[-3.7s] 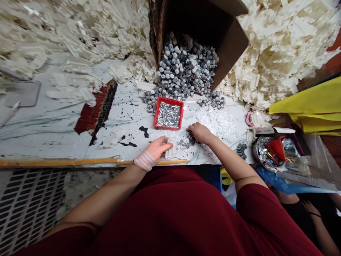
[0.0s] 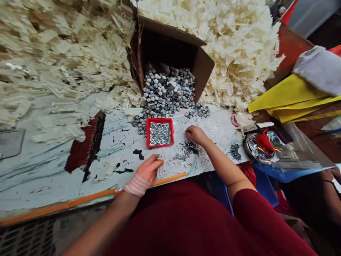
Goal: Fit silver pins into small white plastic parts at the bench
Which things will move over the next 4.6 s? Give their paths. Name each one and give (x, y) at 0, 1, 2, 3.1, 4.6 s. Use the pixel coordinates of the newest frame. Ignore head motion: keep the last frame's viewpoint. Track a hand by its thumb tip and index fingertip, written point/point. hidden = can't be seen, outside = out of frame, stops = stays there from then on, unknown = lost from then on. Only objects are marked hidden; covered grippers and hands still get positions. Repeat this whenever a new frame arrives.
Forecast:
white plastic housing: (160, 169) (166, 165) (169, 165) (172, 161) (176, 159)
left hand: (165, 161)/(165, 157) (170, 157)/(167, 157) (172, 158)/(169, 158) (174, 157)/(170, 156) (176, 160)/(177, 155)
right hand: (188, 133)/(185, 133) (178, 141)/(178, 140) (182, 137)/(180, 136) (173, 150)/(174, 151) (176, 158)/(181, 155)

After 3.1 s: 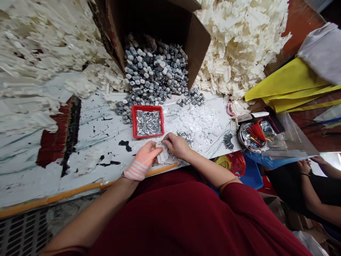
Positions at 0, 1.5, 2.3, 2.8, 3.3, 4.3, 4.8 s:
white plastic housing: (162, 152) (166, 150) (157, 154) (158, 145) (164, 154) (158, 153) (156, 149)
flat white plastic cover: hidden hidden hidden hidden hidden (166, 155) (157, 147)
left hand: (164, 147)/(160, 147) (166, 151)/(167, 145) (160, 148)/(157, 145) unknown
right hand: (163, 141)/(164, 141) (166, 149)/(172, 146) (172, 105)/(171, 104) (160, 147)/(159, 145) (237, 111)/(237, 110) (165, 147)/(165, 141) (157, 148)/(161, 141)

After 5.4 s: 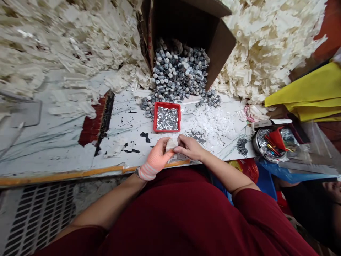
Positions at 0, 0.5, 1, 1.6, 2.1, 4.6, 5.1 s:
left hand: (176, 148)/(171, 140) (171, 147)/(168, 137) (172, 152)/(174, 142) (167, 145)/(164, 136) (174, 147)/(172, 139) (160, 146)/(158, 144) (159, 146)/(157, 148)
right hand: (172, 151)/(179, 148) (170, 154)/(179, 146) (174, 149)/(178, 150) (172, 148)/(173, 139) (167, 153)/(172, 147) (197, 131)/(190, 128) (191, 146)/(185, 140)

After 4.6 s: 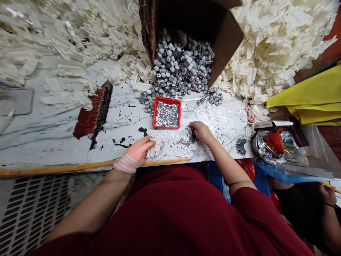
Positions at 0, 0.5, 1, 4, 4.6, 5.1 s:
white plastic housing: (154, 147) (155, 149) (154, 150) hidden (171, 148) (171, 152)
right hand: (197, 129)/(189, 126) (190, 144)/(184, 137) (192, 143)/(186, 136) (190, 133)/(187, 133) (176, 138)/(176, 138) (196, 134)/(196, 132)

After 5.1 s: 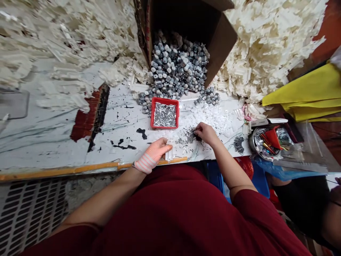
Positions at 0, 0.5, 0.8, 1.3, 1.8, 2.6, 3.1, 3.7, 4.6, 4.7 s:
right hand: (194, 133)/(194, 131) (182, 136)/(181, 136) (176, 139)/(176, 141) (178, 134)/(179, 137) (184, 124)/(182, 122) (186, 129)/(185, 129) (181, 135)/(178, 134) (176, 140)/(174, 140) stops

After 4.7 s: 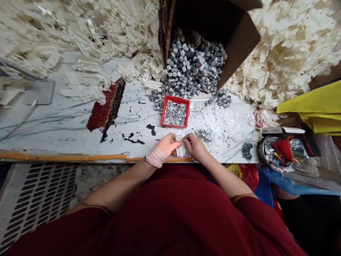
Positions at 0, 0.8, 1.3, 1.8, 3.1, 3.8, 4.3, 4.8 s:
right hand: (184, 140)/(183, 141) (185, 137)/(184, 137) (184, 133)/(185, 135) (205, 103)/(203, 101) (211, 111)/(210, 112) (182, 137)/(187, 137) (254, 123)/(255, 118) (205, 129)/(204, 128)

